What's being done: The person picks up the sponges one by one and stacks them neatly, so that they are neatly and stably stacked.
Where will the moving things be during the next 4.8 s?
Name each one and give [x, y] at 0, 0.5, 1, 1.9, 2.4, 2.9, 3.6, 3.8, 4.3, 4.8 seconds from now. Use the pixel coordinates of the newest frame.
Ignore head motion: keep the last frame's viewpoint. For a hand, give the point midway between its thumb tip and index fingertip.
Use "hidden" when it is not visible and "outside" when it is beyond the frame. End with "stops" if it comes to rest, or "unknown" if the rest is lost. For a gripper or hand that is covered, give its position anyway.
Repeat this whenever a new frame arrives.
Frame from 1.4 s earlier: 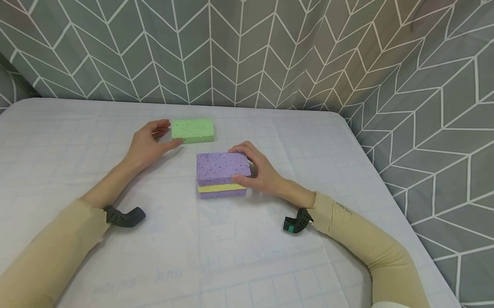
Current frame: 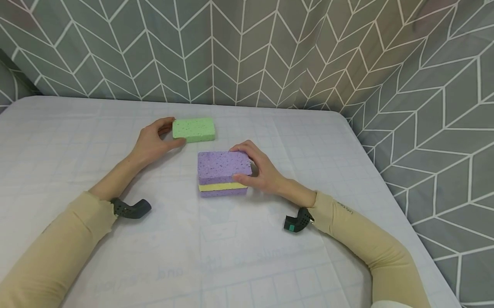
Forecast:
green sponge: [194, 129] [193, 131] [196, 134] [202, 131] [203, 130] [206, 132] [211, 136] [215, 138] [218, 141] [221, 144]
left hand: [174, 128] [174, 129] [177, 132] [181, 131] [183, 130] [185, 131] [190, 134] [194, 137] [198, 141] [200, 144]

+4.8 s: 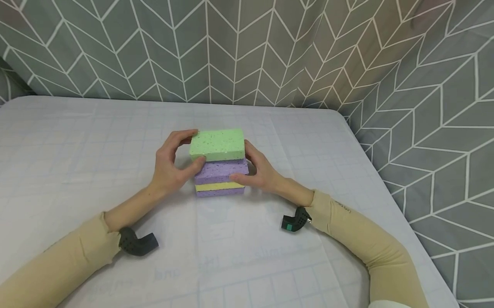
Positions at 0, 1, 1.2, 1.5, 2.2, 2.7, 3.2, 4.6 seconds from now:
green sponge: [218, 145] [220, 152] [219, 153] [219, 154] [220, 156] stops
left hand: [196, 144] [198, 152] [197, 154] [196, 155] [197, 155] [198, 156] stops

